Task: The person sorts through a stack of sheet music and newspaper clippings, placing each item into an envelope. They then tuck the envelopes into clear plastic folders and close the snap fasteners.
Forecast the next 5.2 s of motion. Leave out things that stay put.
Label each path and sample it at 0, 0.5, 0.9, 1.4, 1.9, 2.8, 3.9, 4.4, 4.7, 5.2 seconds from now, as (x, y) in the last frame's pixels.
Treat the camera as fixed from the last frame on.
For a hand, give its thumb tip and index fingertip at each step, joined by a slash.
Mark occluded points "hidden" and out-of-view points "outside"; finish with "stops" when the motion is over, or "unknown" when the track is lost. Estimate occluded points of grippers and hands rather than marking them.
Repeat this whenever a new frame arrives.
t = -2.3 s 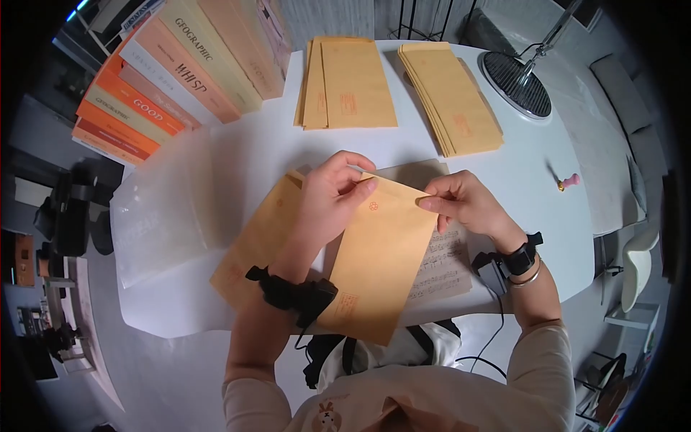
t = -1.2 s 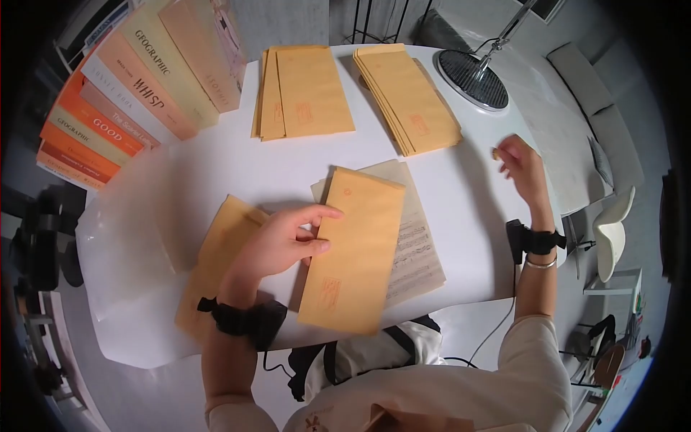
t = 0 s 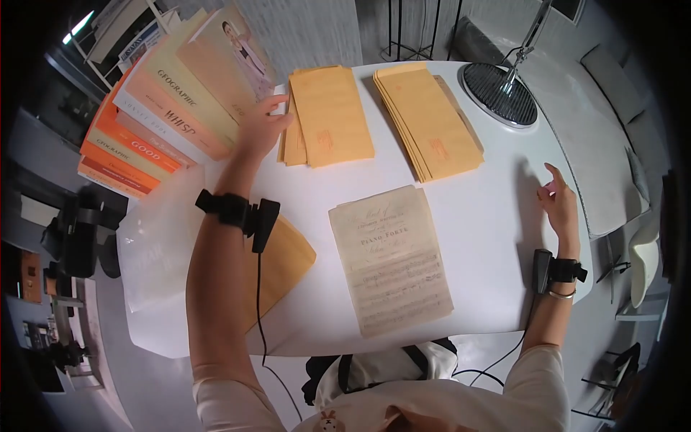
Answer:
manila envelope: (279, 268) (279, 268) (279, 268) (279, 268) (279, 268) (279, 268) (279, 268) (268, 259) (292, 276) (294, 291)
sheet music pages: (391, 259) (398, 260) (398, 262) (368, 288) (369, 285) (381, 221) (367, 257) (388, 217) (380, 218) (387, 247)
left hand: (292, 114)/(288, 100) (361, 239)/(352, 199) (350, 235)/(340, 227) (313, 261)/(324, 241) (318, 259)/(330, 229) (317, 225)/(325, 201) (326, 254)/(327, 249) (278, 285)/(252, 229) (322, 304)/(293, 242) (335, 318)/(301, 254)
right hand: (543, 193)/(546, 168) (510, 184)/(514, 162) (446, 223)/(447, 192) (433, 241)/(422, 194) (417, 236)/(414, 207) (398, 215)/(395, 188) (423, 213)/(385, 199) (410, 209)/(404, 190) (406, 215)/(395, 197) (404, 234)/(391, 223)

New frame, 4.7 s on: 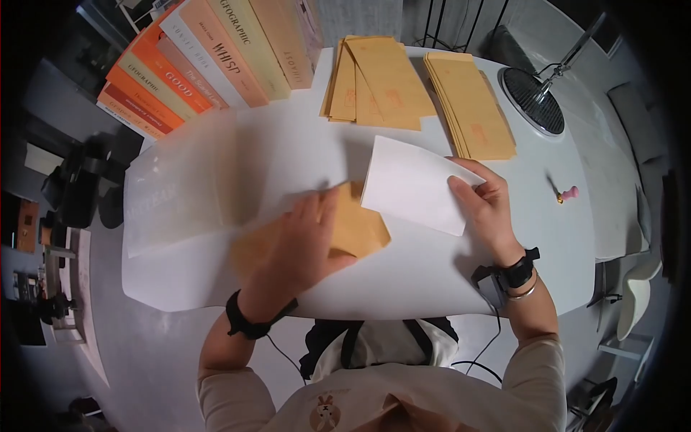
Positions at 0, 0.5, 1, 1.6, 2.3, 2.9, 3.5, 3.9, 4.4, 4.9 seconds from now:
manila envelope: (320, 231) (319, 251) (315, 271) (307, 264) (291, 259) (311, 254) (395, 225) (423, 216) (420, 212) (414, 227)
sheet music pages: (419, 186) (419, 217) (421, 215) (423, 211) (406, 230) (402, 237) (460, 220) (482, 211) hidden hidden
left hand: (352, 262)/(334, 192) (363, 278)/(340, 205) (357, 309)/(347, 224) (351, 299)/(342, 223) (347, 279)/(334, 203) (376, 271)/(379, 199) (406, 251)/(417, 162) (354, 204)/(358, 195) (355, 195)/(358, 195) (373, 205)/(372, 207)
right hand: (453, 181)/(444, 163) (445, 201)/(434, 189) (445, 199)/(437, 184) (450, 197)/(441, 183) (431, 217)/(424, 202) (411, 219)/(406, 208) (436, 209)/(426, 193) (476, 178)/(453, 185) (466, 183)/(449, 182) (455, 204)/(451, 199)

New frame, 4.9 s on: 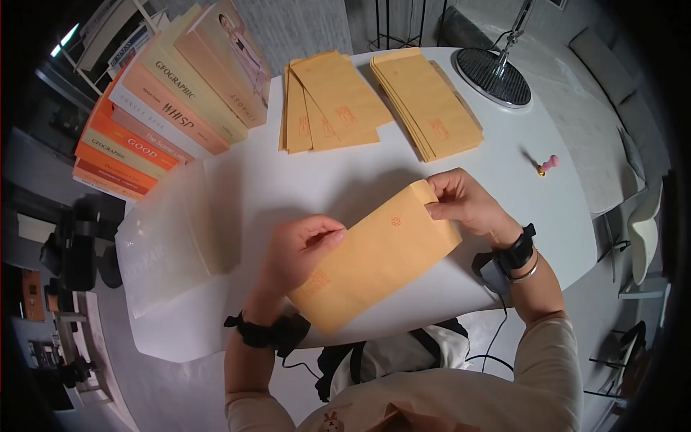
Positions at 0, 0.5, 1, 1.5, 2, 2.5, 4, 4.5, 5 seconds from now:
manila envelope: (374, 256) (384, 273) (384, 284) (379, 292) (358, 251) (270, 162) (379, 270) (375, 261) (371, 263)
pink-handled stamp: (548, 165) (548, 165) (548, 165) (548, 165) (548, 165) (548, 165) (548, 165) (548, 165) (357, 209)
left hand: (339, 234)/(341, 235) (379, 228)/(383, 227) (388, 232)/(390, 234) (397, 228)/(395, 232) (288, 187)/(298, 178) (150, 192)/(168, 152) (354, 234)/(353, 198) (352, 245)/(355, 217) (349, 244)/(350, 236)
right hand: (423, 213)/(418, 209) (418, 230)/(423, 228) (414, 239)/(411, 236) (406, 242)/(426, 236) (450, 174)/(444, 185) (428, 181)/(423, 191) (408, 203)/(410, 204) (550, 155)/(557, 141) (366, 210)/(360, 204)

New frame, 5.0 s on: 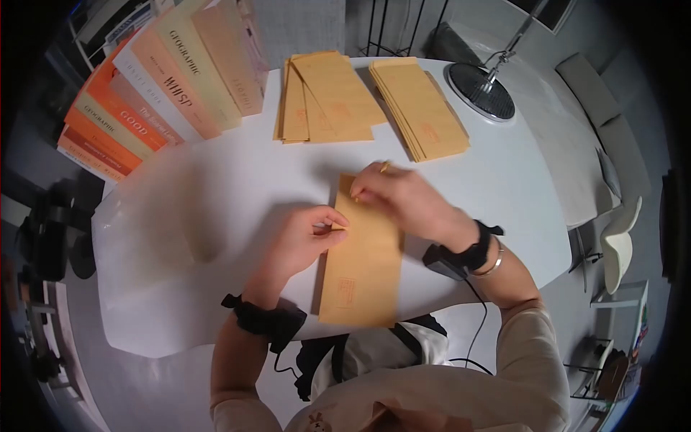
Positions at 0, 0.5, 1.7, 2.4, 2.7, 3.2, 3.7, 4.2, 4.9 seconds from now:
manila envelope: (364, 254) (362, 249) (318, 97) (325, 81) (329, 81) (319, 85) (292, 99) stops
pink-handled stamp: (358, 197) (520, 162) (539, 177) stops
stack of manila envelopes: (322, 100) (322, 100) (313, 102) (318, 75) (322, 73) (319, 82) (291, 100) stops
left hand: (343, 234)/(344, 226) (343, 233)/(345, 225) (311, 83)/(307, 88) (326, 97)/(297, 71) (319, 87)/(290, 77) (300, 105)/(294, 102) (272, 111)/(262, 112) (380, 93)/(368, 104) (400, 101)/(392, 101)
right hand: (367, 199)/(362, 192) (521, 160)/(515, 149) (319, 113)/(339, 92) (339, 84)/(338, 69) (337, 80)/(337, 64) (334, 95)/(327, 91) (319, 122)/(322, 98) (454, 100)/(459, 96) (448, 100)/(447, 105)

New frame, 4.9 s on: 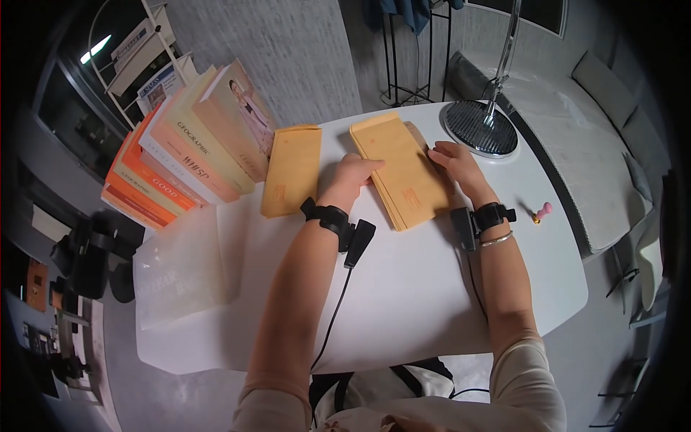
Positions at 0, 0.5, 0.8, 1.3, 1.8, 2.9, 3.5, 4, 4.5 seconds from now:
stack of manila envelopes: (402, 171) (388, 187) (286, 273) (269, 289) (309, 270) (249, 302) (283, 310) (229, 283) (241, 307)
newspaper clippings with car advertisement: (421, 146) (419, 149) (329, 238) (299, 239) (356, 226) (410, 252) (371, 274) stops
left hand: (384, 160)/(381, 159) (367, 175)/(369, 159) (261, 271)/(262, 245) (250, 291)/(243, 259) (289, 268)/(294, 245) (238, 289)/(238, 266) (279, 302)/(269, 273) (230, 282)/(227, 262) (229, 308)/(220, 292)
right hand: (431, 150)/(435, 154) (435, 150)/(431, 149) (433, 152)/(430, 150) (318, 237)/(325, 223) (349, 235)/(343, 236) (435, 239)/(436, 218) (304, 302)/(291, 269) (336, 267)/(330, 236) (405, 226)/(408, 204)

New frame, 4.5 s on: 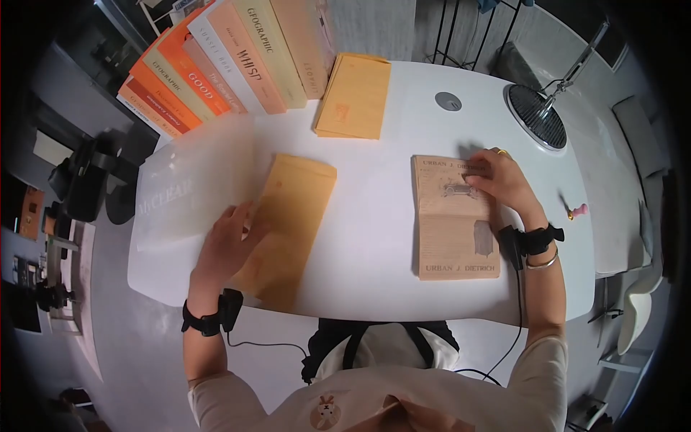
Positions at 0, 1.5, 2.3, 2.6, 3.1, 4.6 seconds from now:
stack of manila envelopes: (284, 229) (313, 198) stops
newspaper clippings with car advertisement: (456, 217) (459, 223) (449, 215) (445, 210) (451, 204) (434, 186)
left hand: (262, 230)/(251, 209) (402, 201)/(388, 171) (409, 193)/(405, 199) (408, 187)/(407, 187) (399, 177)/(403, 183) (411, 184)/(409, 162)
right hand: (471, 179)/(476, 159) (471, 195)/(474, 173) (479, 160)/(476, 164) (481, 160)/(479, 170) (487, 156)/(482, 165) (457, 185)/(449, 170)

